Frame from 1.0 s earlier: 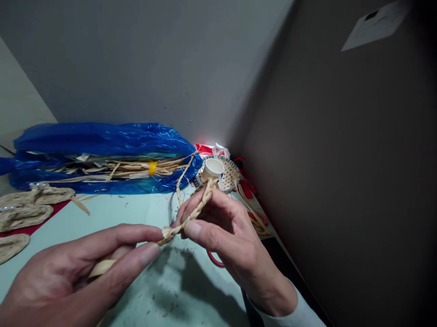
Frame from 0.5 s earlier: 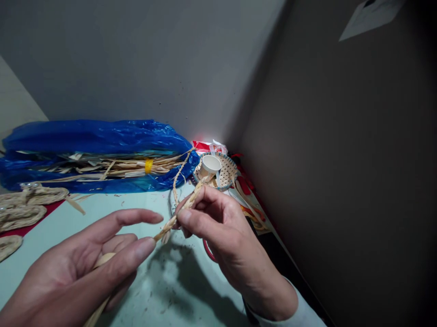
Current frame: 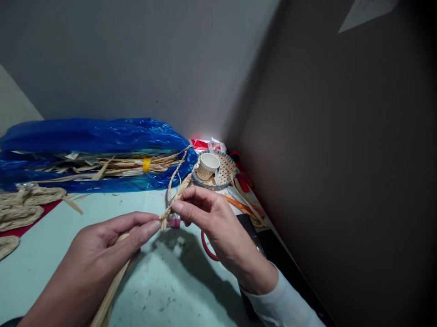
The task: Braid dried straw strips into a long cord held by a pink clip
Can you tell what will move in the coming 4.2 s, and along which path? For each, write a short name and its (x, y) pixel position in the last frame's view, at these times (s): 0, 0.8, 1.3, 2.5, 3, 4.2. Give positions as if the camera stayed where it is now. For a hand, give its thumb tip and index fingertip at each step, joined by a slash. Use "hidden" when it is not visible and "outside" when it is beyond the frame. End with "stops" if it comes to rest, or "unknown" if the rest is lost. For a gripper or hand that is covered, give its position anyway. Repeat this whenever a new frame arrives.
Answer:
braided straw cord: (176, 197) (165, 200) (167, 200) (171, 199) (174, 200) (175, 201)
pink binder clip: (174, 222) (173, 238) (173, 245) (168, 211) (163, 216) (165, 219)
right hand: (170, 199)/(176, 210) (183, 230)/(177, 234) (188, 235)/(184, 244) (168, 221)/(172, 207) (169, 219)/(168, 210) (170, 219)/(169, 214)

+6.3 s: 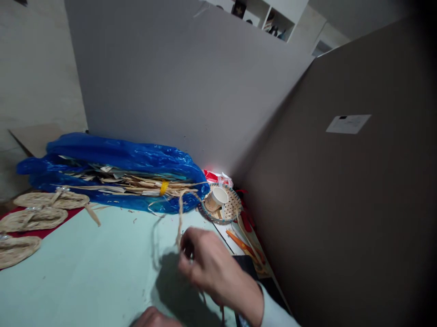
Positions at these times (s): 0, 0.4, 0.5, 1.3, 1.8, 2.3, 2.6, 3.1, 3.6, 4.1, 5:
braided straw cord: (180, 232) (191, 200) (191, 198) (191, 206) (180, 217) (179, 216) (178, 217) (181, 214) (179, 216) stops
right hand: (187, 253)/(183, 254) (207, 154)/(208, 153) (204, 153)/(205, 151) (209, 198)/(200, 199) (186, 246)/(177, 244) (175, 273)/(173, 269) (184, 271)/(173, 265) (178, 270)/(171, 275) (183, 276)/(174, 279) (192, 286)/(187, 292) (190, 281)/(185, 287)

